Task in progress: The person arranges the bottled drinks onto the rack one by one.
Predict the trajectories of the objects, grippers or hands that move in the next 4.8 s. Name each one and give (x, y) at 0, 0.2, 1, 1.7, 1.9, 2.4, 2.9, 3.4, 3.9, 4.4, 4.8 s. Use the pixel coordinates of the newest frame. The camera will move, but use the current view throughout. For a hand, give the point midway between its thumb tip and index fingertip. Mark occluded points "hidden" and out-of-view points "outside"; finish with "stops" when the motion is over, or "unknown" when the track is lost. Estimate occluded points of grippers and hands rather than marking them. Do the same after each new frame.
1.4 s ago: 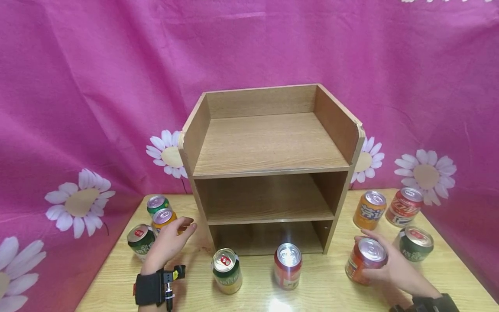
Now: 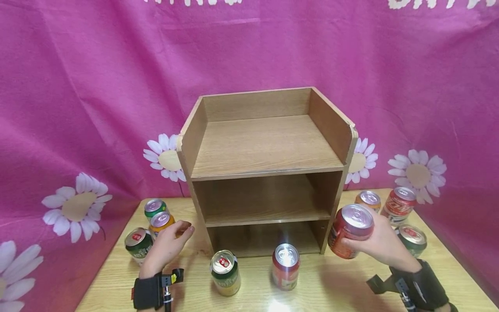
red Coca-Cola can with blue and white graphic: (350, 231) (347, 229) (318, 189) (286, 155) (276, 151) (267, 143) (267, 142) (248, 141) (232, 140) (222, 140) (215, 139)
right hand: (342, 223) (338, 219) (311, 179) (279, 144) (269, 140) (262, 136) (260, 144) (245, 148) (233, 150) (222, 149) (217, 147)

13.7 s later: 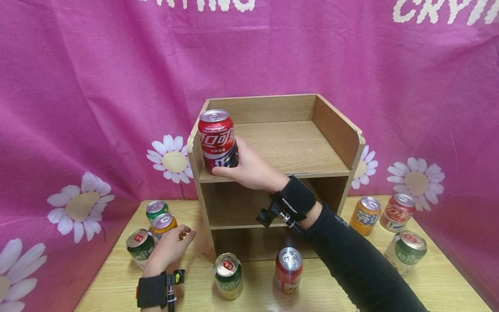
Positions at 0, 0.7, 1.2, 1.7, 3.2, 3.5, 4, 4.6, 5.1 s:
red Coca-Cola can with yellow and black graphic: (288, 270) (288, 270) (288, 270) (289, 270) (288, 258) (293, 245) (299, 222) (304, 191) (298, 169)
right hand: (221, 155) (282, 179) (300, 235) (290, 260) (282, 252) (286, 238) (291, 214) (295, 182) (287, 163)

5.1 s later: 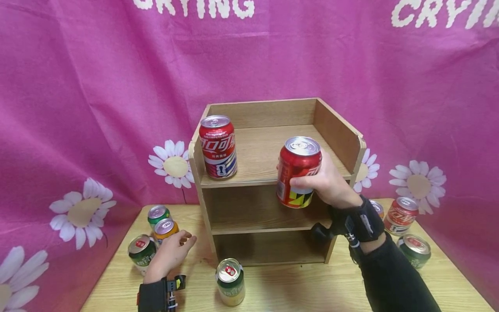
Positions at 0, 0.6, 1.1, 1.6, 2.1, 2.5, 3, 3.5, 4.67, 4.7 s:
red Coca-Cola can with yellow and black graphic: (299, 172) (297, 162) (289, 155) (284, 152) (280, 149) (276, 147) (274, 147) stops
right hand: (288, 167) (289, 153) (282, 147) (277, 147) (272, 152) (266, 153) stops

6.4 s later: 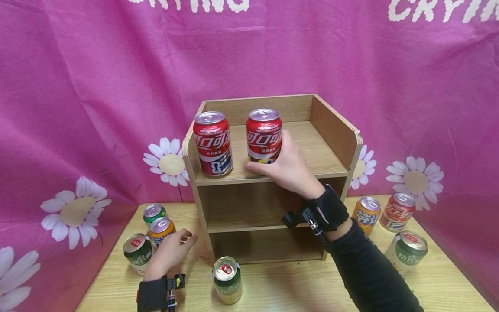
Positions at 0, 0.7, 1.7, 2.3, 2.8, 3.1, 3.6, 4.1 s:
left hand: (201, 233) (201, 233) (202, 233) (201, 234) (209, 239) (216, 251) (227, 269) (237, 274)
right hand: (261, 150) (262, 151) (261, 151) (274, 152) (305, 214) (309, 252) (307, 270) (306, 269)

